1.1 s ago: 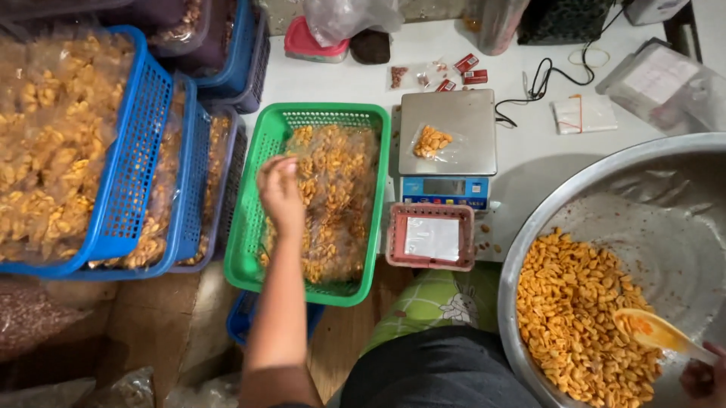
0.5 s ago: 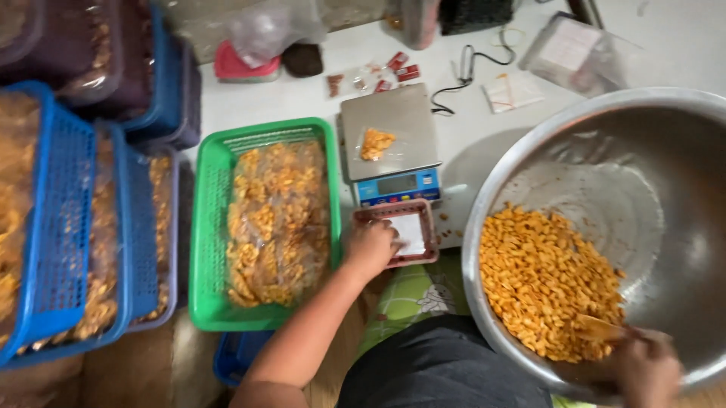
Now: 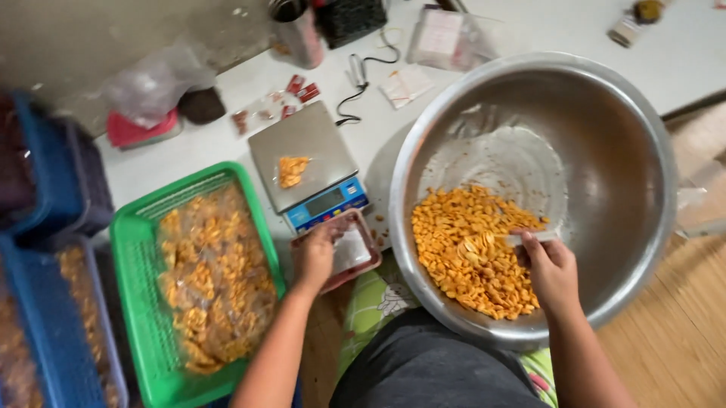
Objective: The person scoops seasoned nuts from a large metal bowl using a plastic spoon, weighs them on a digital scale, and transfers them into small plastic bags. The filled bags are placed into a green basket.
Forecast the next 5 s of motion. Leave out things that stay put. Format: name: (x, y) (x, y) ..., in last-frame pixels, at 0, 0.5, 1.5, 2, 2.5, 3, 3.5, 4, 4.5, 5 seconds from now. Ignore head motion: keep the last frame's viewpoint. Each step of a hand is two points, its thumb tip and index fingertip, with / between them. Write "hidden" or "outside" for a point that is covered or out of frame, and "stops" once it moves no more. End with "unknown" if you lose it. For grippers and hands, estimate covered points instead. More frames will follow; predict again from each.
plastic spoon: (507, 240) (543, 215) (592, 243) (553, 230) (571, 263) (496, 265) (543, 226) (570, 229) (581, 240) (554, 222)
small clear bag of nuts: (292, 171) (292, 171) (300, 169) (247, 270) hidden hidden hidden hidden hidden hidden
small clear bag of nuts: (339, 236) (466, 249) (308, 148) (298, 154) (298, 154) (298, 154) (298, 154) (298, 154) (299, 158) (255, 240)
small clear bag of nuts: hidden hidden hidden hidden hidden (338, 249) (461, 267) (479, 265) (307, 140) (298, 176)
left hand: (334, 227)/(339, 228) (476, 266)/(480, 257) (332, 174)/(305, 161) (242, 274)/(247, 268) (333, 269)/(336, 256) (330, 251)/(340, 240) (471, 276)/(470, 262) (472, 266)/(480, 260) (333, 174)/(317, 154) (257, 254)/(256, 246)
right hand: (527, 235)/(519, 240) (576, 216)/(558, 212) (626, 243)/(613, 239) (596, 229)/(579, 224) (592, 270)/(584, 260) (517, 257)/(508, 267) (572, 224)/(559, 222) (600, 251)/(583, 241) (614, 245)/(607, 237) (594, 224)/(582, 213)

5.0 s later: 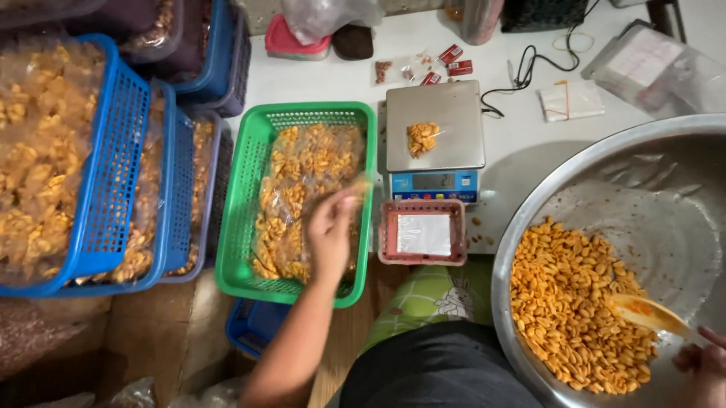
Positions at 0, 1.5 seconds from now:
plastic spoon: (660, 318) (690, 327)
left hand: (355, 202)/(357, 194) (574, 335)/(576, 331)
right hand: (715, 347)/(704, 327) outside/(712, 337)

